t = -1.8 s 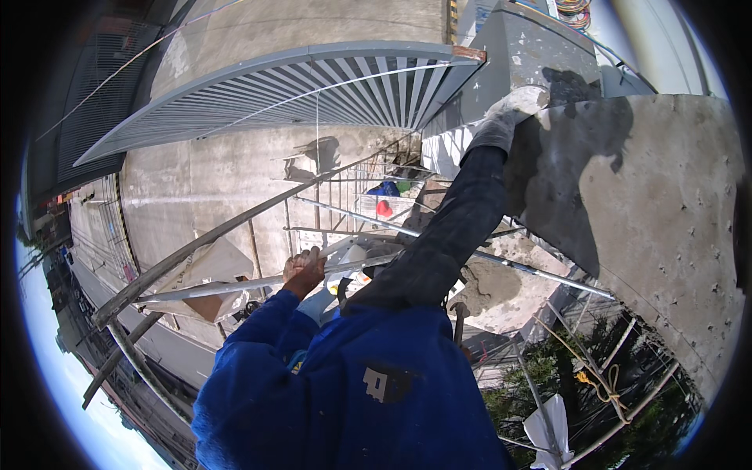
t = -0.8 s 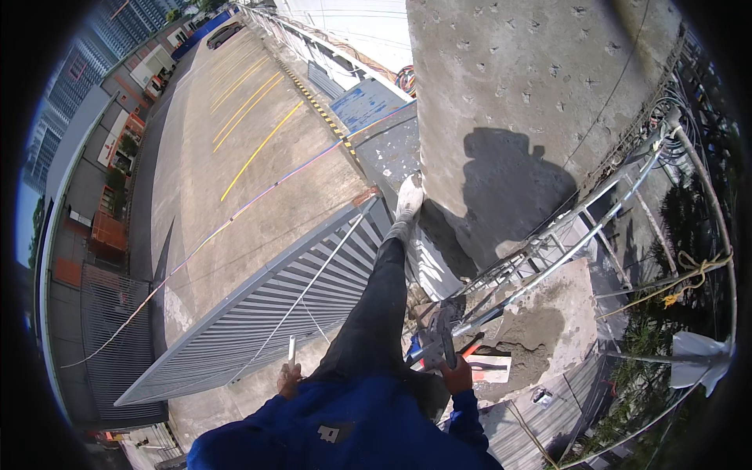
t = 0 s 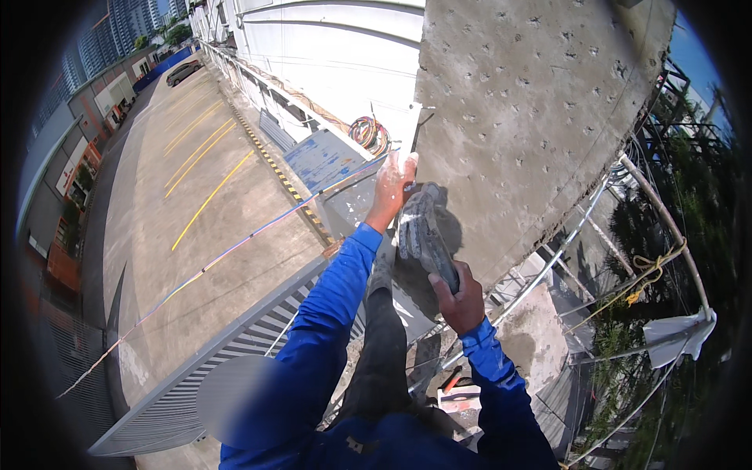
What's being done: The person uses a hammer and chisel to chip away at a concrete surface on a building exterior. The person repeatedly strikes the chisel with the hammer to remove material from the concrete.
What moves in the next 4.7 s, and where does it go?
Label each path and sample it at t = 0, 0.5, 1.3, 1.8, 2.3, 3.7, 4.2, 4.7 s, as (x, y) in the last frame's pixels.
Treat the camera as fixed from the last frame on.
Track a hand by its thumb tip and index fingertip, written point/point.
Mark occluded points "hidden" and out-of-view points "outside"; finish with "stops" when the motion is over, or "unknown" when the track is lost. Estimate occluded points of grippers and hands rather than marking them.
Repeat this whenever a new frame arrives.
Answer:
claw hammer: (431, 244) (405, 153) (364, 163) (392, 166) (401, 185) (335, 322) (353, 208) (363, 190)
flat metal chisel: (408, 139) (414, 125) (401, 143) (408, 151) (418, 159) (417, 184) (404, 174) (395, 170)
left hand: (412, 160)/(405, 158) (415, 171)/(404, 161) (406, 175)/(396, 165) (405, 198)/(396, 187) (416, 200)/(405, 196) (416, 202)/(406, 206) (405, 201)/(398, 193) (401, 201)/(398, 197)
right hand: (431, 279)/(445, 264) (411, 200)/(428, 184) (376, 205)/(399, 198) (398, 213)/(419, 204) (405, 223)/(426, 220) (389, 286)/(405, 262) (380, 256)/(404, 231) (376, 233)/(399, 220)

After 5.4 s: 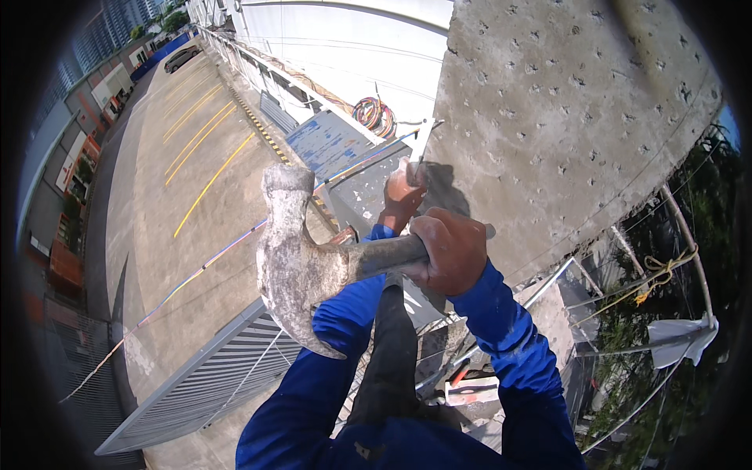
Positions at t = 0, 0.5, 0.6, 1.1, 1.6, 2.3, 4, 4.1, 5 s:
claw hammer: (350, 261) (353, 229) (339, 304) (348, 263) (381, 277) (476, 232) (436, 456) (438, 451) (445, 417)
flat metal chisel: (418, 148) (407, 183) (421, 185) (417, 182) (433, 194) (445, 204) (416, 320) stops
left hand: (422, 178)/(412, 171) (416, 203)/(406, 199) (420, 203)/(411, 202) (419, 204)/(412, 201) (432, 216)/(424, 212) (442, 225)/(433, 220) (409, 326)/(399, 320) (412, 323)/(401, 317) (428, 324)/(413, 318)
right hand: (395, 248)/(419, 215) (381, 269)/(405, 245) (383, 283)/(405, 259) (387, 276)/(409, 254) (415, 287)/(438, 264) (465, 273)/(483, 268) (422, 457)/(421, 466) (422, 456)/(421, 465) (429, 435)/(436, 440)

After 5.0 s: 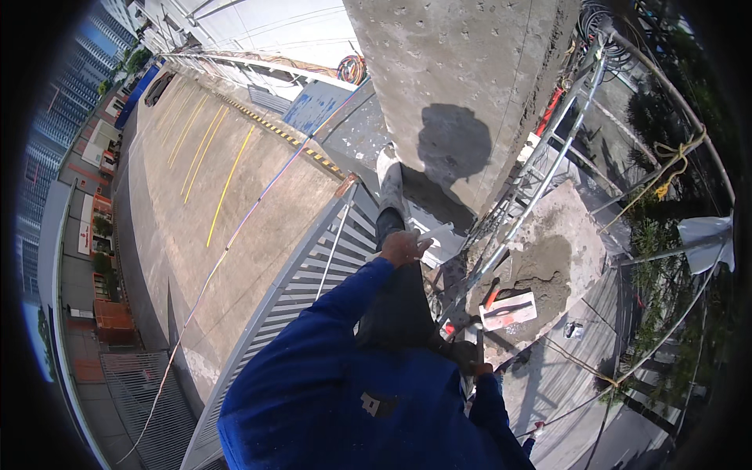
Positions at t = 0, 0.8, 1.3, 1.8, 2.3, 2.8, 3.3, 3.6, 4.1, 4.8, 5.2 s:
claw hammer: (479, 345) (484, 343) (487, 296) (457, 215) (432, 187) (383, 264) (386, 271) (460, 160) (463, 171) (471, 221) (486, 207)
flat metal chisel: (423, 240) (435, 232) (439, 179) (435, 133) (437, 120) (419, 120) (435, 134) (439, 131) (467, 131) (485, 154) (490, 148)
left hand: (430, 243)/(416, 240) (432, 240)/(418, 238) (436, 202)/(439, 194) (438, 157)/(435, 151) (439, 143)/(432, 135) (423, 135)/(410, 135) (438, 153)/(424, 153) (438, 155)/(428, 149) (445, 179)/(439, 166) (472, 175)/(462, 168) (468, 184)/(461, 174)
right hand: (466, 367)/(474, 371) (471, 363)/(480, 373) (480, 319)/(485, 325) (451, 245)/(468, 236) (455, 194)/(469, 176) (424, 224)/(428, 203) (420, 239)/(434, 213) (464, 198)/(483, 192) (469, 208)/(490, 199) (473, 256)/(497, 242) (487, 235)/(507, 231)

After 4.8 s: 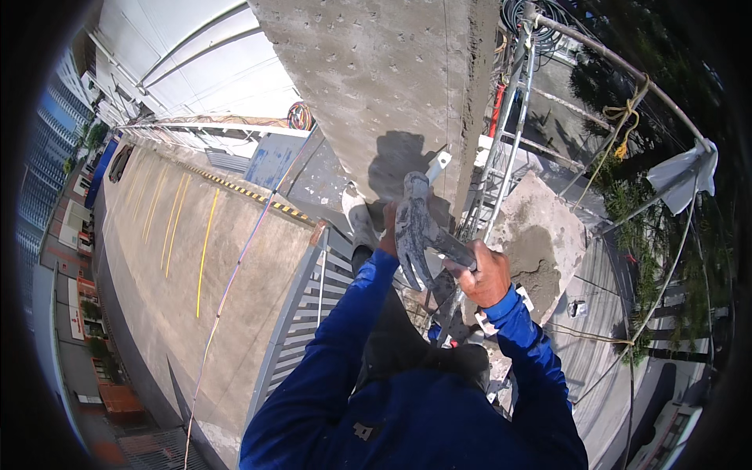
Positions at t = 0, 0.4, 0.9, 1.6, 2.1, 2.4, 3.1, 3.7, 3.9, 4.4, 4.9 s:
claw hammer: (435, 236) (448, 218) (440, 215) (418, 233) (412, 224) (424, 263) (399, 186) (402, 192) (387, 221) (405, 237) (334, 244)
flat metal chisel: (435, 169) (438, 162) (435, 175) (413, 181) (407, 176) (400, 173) (392, 154) (392, 162) (385, 185) (375, 210) (366, 168)
left hand: (427, 192)/(416, 188) (426, 202)/(417, 194) (427, 198)/(418, 192) (419, 211)/(407, 208) (410, 198)/(398, 194) (405, 189)/(394, 190) (395, 193)/(387, 190) (404, 195)/(396, 187) (402, 224)/(394, 214) (385, 238)/(380, 239) (377, 193)/(373, 182)
right hand: (445, 269)/(465, 249) (455, 244)/(474, 235) (452, 240)/(471, 232) (434, 256)/(449, 234) (430, 245)/(448, 228) (427, 242)/(438, 215) (419, 208)/(440, 199) (416, 214)/(441, 207) (404, 240)/(416, 227) (411, 260)/(421, 257) (355, 261)/(366, 234)

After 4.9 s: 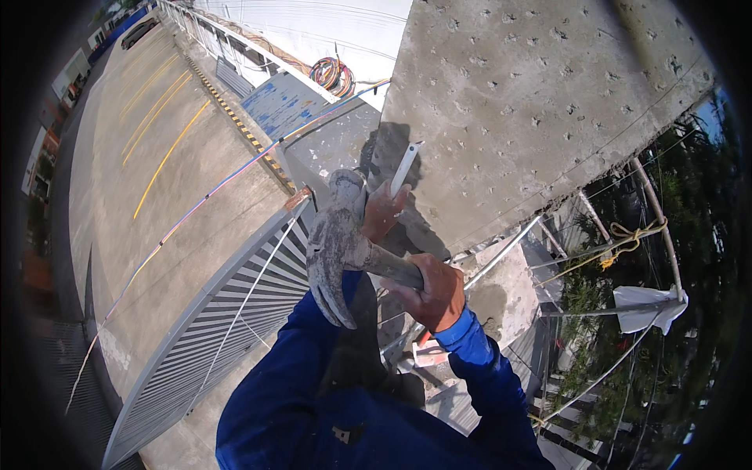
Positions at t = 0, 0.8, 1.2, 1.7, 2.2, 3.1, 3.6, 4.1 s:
claw hammer: (368, 256) (302, 317) (418, 166) (383, 200) (426, 287) (454, 357) (450, 356) (443, 294)
flat metal chisel: (402, 172) (390, 167) (386, 157) (390, 154) (371, 229) (352, 261) (357, 267) (400, 198)
left hand: (400, 202)/(402, 189) (396, 186)/(389, 187) (391, 177)/(386, 173) (385, 170)/(376, 173) (375, 255)/(363, 250) (347, 280)/(336, 276) (356, 283)/(344, 278) (402, 219)/(396, 227)
right hand: (385, 285)/(410, 262) (356, 278)/(365, 266) (424, 200)/(442, 199) (400, 217)/(421, 201) (406, 312)/(411, 321) (439, 365)/(438, 372) (434, 368)/(437, 373) (428, 328)/(438, 325)

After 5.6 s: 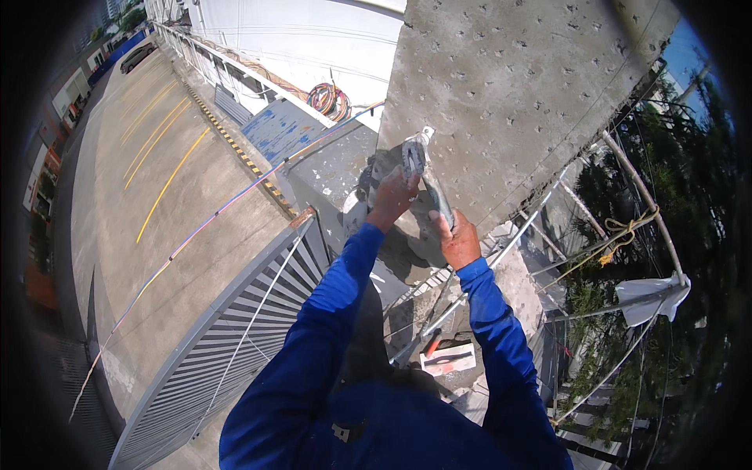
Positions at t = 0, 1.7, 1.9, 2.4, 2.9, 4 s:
claw hammer: (429, 180) (472, 151) (471, 139) (457, 153) (424, 298) (422, 325)
flat metal chisel: (424, 140) (431, 138) (431, 137) (424, 130) (392, 239) (421, 231)
left hand: (411, 190)/(411, 178) (439, 159)/(424, 156) (434, 159)/(423, 157) (431, 142)/(408, 138) (388, 260)/(379, 256) (420, 248)/(411, 243)
right hand: (434, 213)/(445, 213) (472, 188)/(484, 191) (465, 199)/(477, 193) (458, 195)/(462, 204) (419, 321)/(424, 325) (447, 302)/(462, 288)

